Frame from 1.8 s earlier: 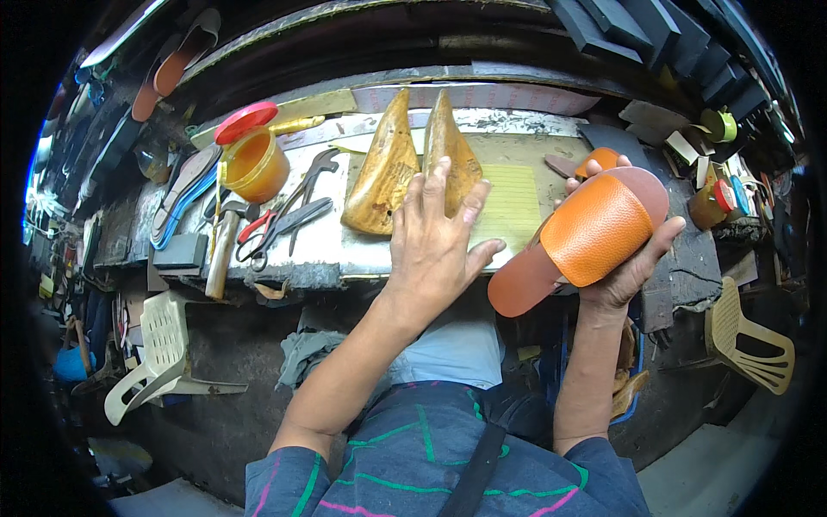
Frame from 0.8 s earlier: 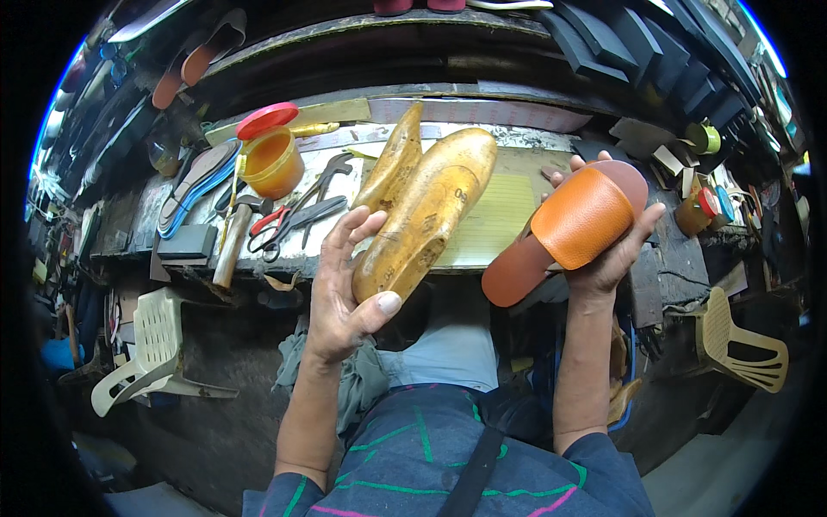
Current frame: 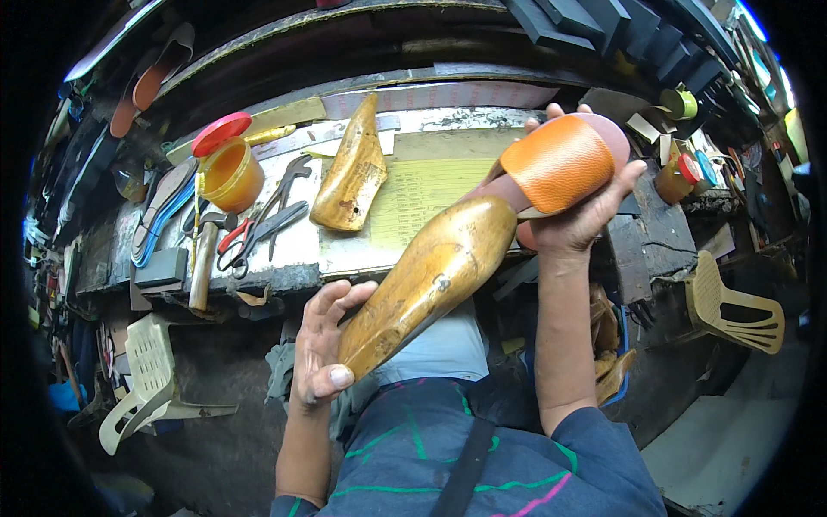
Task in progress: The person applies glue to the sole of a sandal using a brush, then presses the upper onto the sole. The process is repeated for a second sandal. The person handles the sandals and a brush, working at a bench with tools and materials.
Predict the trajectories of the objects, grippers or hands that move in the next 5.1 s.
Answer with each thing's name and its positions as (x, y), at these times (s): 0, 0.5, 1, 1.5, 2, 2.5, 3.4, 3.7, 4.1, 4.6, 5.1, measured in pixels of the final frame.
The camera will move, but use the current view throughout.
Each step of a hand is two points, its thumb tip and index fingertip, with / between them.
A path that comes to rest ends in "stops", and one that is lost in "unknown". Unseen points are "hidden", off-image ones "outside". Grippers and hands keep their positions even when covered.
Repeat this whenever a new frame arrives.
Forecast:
orange leather slide sandal with brown sole: (543, 174) (475, 231) (441, 269) (452, 264) (480, 262) (429, 290) (401, 276) (407, 323) (403, 365) (365, 368) (368, 367)
wooden shoe last: (429, 282) (415, 306) (417, 296) (432, 302) (463, 294) (420, 299) (394, 309) (413, 354) (414, 387) (359, 374) (364, 372)
left hand: (347, 375)/(342, 275) (392, 423)/(349, 314) (419, 381)/(378, 319) (438, 397)/(385, 328) (442, 369)/(399, 322) (404, 397)/(370, 324) (412, 377)/(342, 325) (416, 436)/(382, 374) (364, 414)/(374, 375) (356, 376)/(348, 315) (354, 370)/(355, 315)
right hand: (649, 176)/(578, 112) (584, 178)/(498, 138) (555, 206)/(451, 166) (544, 209)/(464, 178) (565, 212)/(487, 178) (554, 206)/(446, 180) (471, 199)/(421, 199) (452, 244)/(411, 255) (433, 298)/(399, 306) (372, 355)/(361, 314) (345, 345)/(327, 302)

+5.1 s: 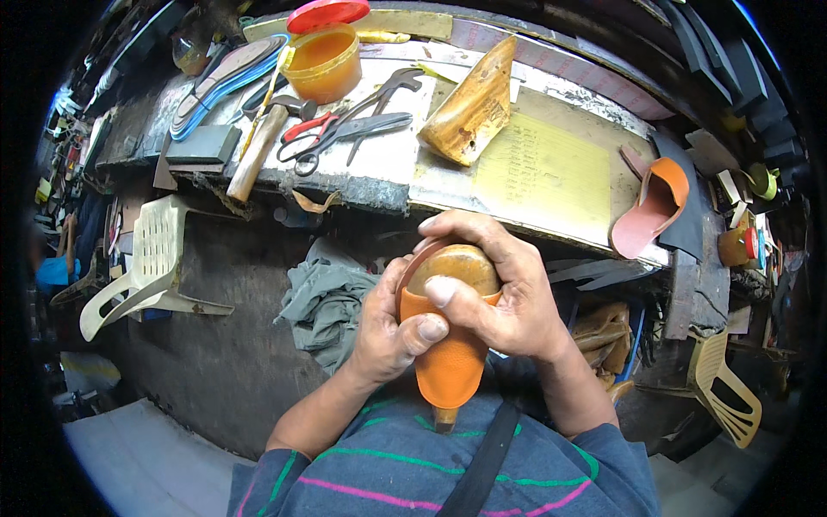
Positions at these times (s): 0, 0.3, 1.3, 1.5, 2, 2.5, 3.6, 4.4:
orange leather slide sandal with brown sole: (450, 323) (448, 322) (489, 292) (508, 259) (505, 251) (508, 216) (545, 200) (495, 260)
wooden shoe last: (452, 330) (448, 328) (485, 318) (499, 288) (494, 291) (490, 260) (559, 248) hidden
left hand: (438, 324)/(437, 257) (420, 257)/(448, 243) (432, 312)/(447, 241) (437, 353)/(449, 287) (430, 347)/(425, 275) (439, 306)/(430, 238) (382, 267)/(389, 235) (484, 166)/(477, 99)
right hand: (437, 291)/(429, 235) (460, 265)/(451, 222) (552, 221)/(544, 187) (595, 194)/(593, 154) (594, 240)/(554, 176) (521, 287)/(496, 228) (593, 256)/(507, 200) (574, 290)/(443, 300)

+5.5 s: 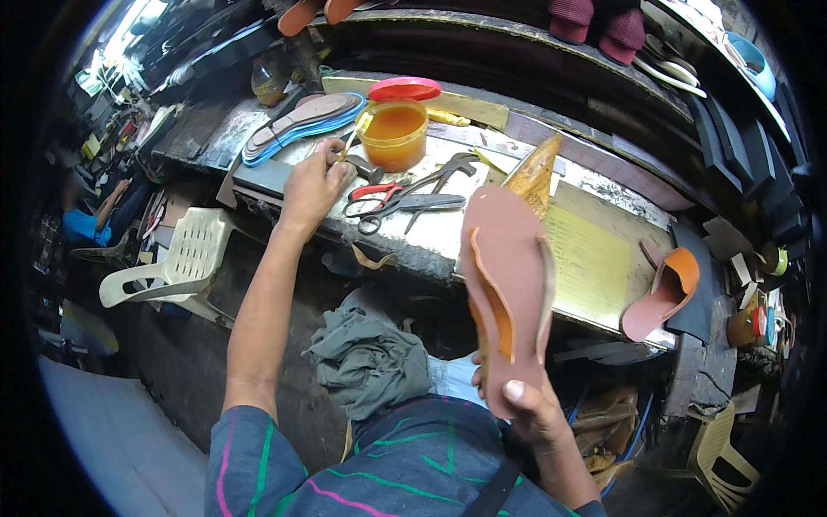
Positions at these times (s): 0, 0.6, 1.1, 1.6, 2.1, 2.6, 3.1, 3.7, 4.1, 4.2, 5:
orange leather slide sandal with brown sole: (507, 297) (566, 287) (535, 296) (533, 304) (523, 301) (529, 300) (544, 296) (518, 343) (491, 386) (487, 391) (497, 384)
wooden shoe last: hidden (545, 326) hidden hidden hidden hidden hidden (518, 386) (513, 398) (512, 400) (502, 421)
yellow glue toothbrush: (350, 140) (370, 119) (364, 136) (363, 138) (519, 271) (527, 293) (538, 292) (505, 296) (503, 315) (523, 334) (454, 299)
left hand: (343, 165)/(338, 147) (344, 124)/(362, 118) (330, 137)/(341, 128) (323, 155)/(335, 145) (476, 281)/(495, 263) (481, 321)/(499, 296) (467, 331)/(499, 311) (452, 250)/(484, 261) (464, 279)/(497, 292) (492, 303)/(524, 313) (418, 271)/(438, 277)
right hand: (513, 388)/(496, 339) (565, 382)/(544, 329) (540, 387)/(522, 341) (533, 396)/(514, 349) (511, 397)/(511, 333) (516, 396)/(520, 332) (518, 392)/(533, 323) (604, 394)/(531, 389) (579, 412)/(524, 409) (573, 416)/(520, 414) (584, 414)/(523, 411)

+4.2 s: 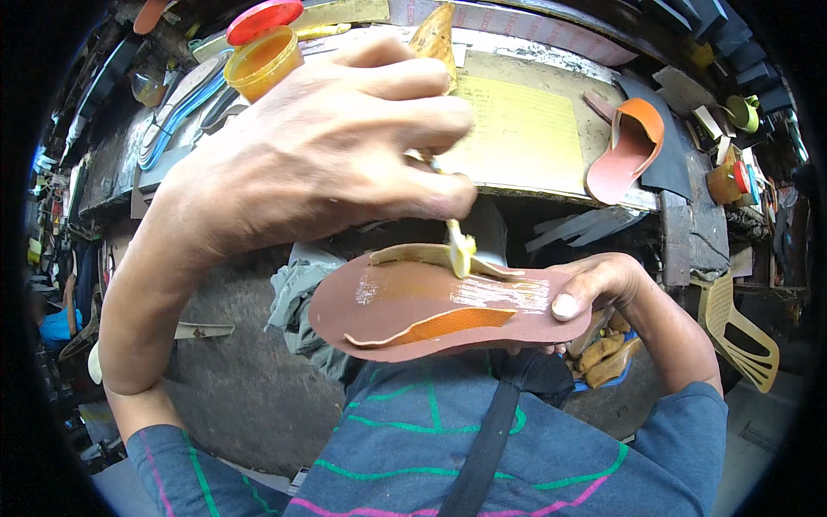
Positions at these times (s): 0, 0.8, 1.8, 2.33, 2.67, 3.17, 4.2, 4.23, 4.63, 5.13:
orange leather slide sandal with brown sole: (447, 305) (460, 293) (451, 281) (461, 270) (450, 240) (494, 198) (494, 219) (494, 220) (467, 231) (482, 238)
wooden shoe last: (480, 309) (480, 335) hidden hidden (493, 263) (540, 181) (539, 186) (539, 187) (512, 198) (520, 191)
yellow glue toothbrush: (450, 220) (356, 206) (438, 249) (257, 225) (306, 234) (367, 252) (390, 216) (386, 231) (378, 216) (203, 70)
left hand: (399, 194)/(442, 192) (309, 190)/(330, 187) (392, 254)/(401, 235) (310, 250)/(335, 209) (332, 256)/(356, 232) (402, 283)/(405, 247) (367, 223)/(386, 201) (363, 236)/(382, 215) (360, 228)/(374, 203) (186, 96)/(191, 74)
right hand: (560, 312)/(499, 321) (573, 305)/(504, 315) (556, 298)/(485, 291) (582, 301)/(495, 289) (624, 242)/(531, 199) (570, 220)/(488, 175) (556, 201)/(502, 184) (556, 199)/(502, 182) (527, 212)/(476, 198) (544, 221)/(480, 208)

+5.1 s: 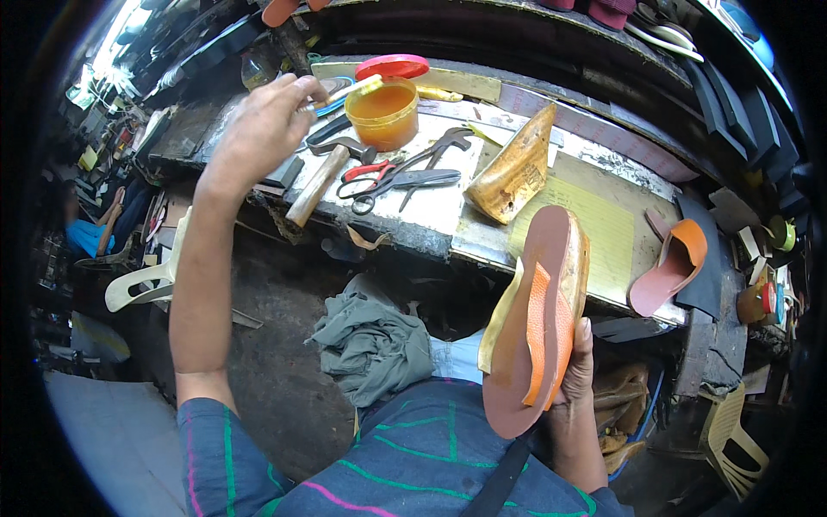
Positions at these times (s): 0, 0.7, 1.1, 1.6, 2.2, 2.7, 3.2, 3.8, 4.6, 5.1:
orange leather slide sandal with brown sole: (532, 323) (540, 323) (535, 325) (536, 329) (544, 333) (540, 329) (559, 320) (546, 326) (567, 326) (473, 318)
wooden shoe last: (574, 291) (579, 293) (577, 295) (577, 304) (584, 295) (579, 293) (598, 283) (587, 284) (538, 333) (495, 369)
yellow glue toothbrush: (333, 97) (336, 98) (333, 119) (341, 125) (480, 282) (486, 268) (470, 347) (505, 286) (406, 274) (450, 149)
left hand: (312, 114)/(320, 95) (315, 104)/(329, 97) (317, 129)/(323, 116) (331, 132)/(332, 124) (456, 289)/(467, 275) (450, 277)/(466, 262) (445, 354)/(461, 343) (475, 297)/(493, 287) (438, 304)/(468, 276) (465, 213)/(471, 167)
right hand: (587, 321)/(537, 297) (596, 322)/(547, 297) (593, 321)/(546, 296) (600, 319)/(552, 294) (602, 323)/(551, 303) (597, 314)/(546, 294) (615, 310)/(569, 283) (601, 314)/(549, 287) (652, 322)/(581, 262) (528, 342)/(474, 310)

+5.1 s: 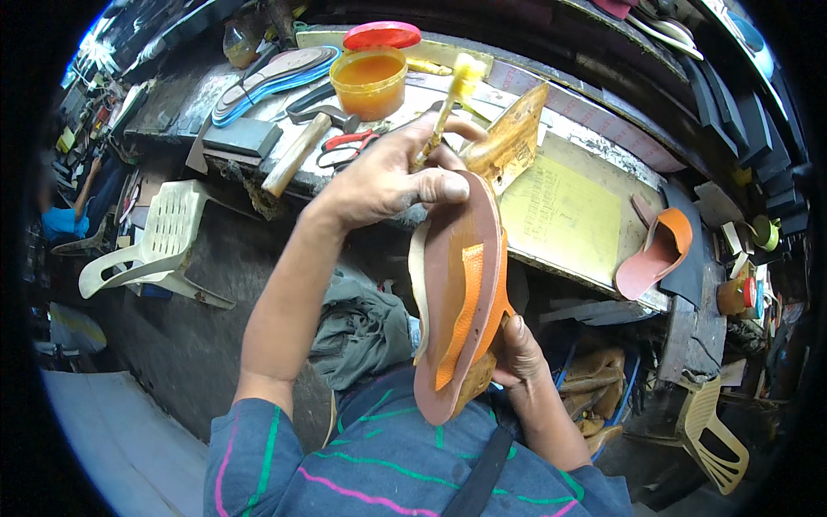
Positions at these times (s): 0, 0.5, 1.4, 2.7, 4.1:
orange leather slide sandal with brown sole: (460, 295) (505, 284) (516, 288) (506, 303) (511, 297)
wooden shoe last: (483, 349) (514, 343) (528, 351) (521, 360) (526, 346)
yellow glue toothbrush: (443, 116) (312, 66) (325, 114) (454, 222) (439, 240)
left hand: (457, 182)/(462, 137) (290, 71)/(297, 64) (293, 133)/(311, 131) (414, 229)/(427, 216) (406, 252)/(421, 240)
right hand: (517, 320)/(458, 287) (545, 300)/(499, 280) (558, 302)/(511, 275) (544, 322)/(504, 288) (550, 307)/(511, 279)

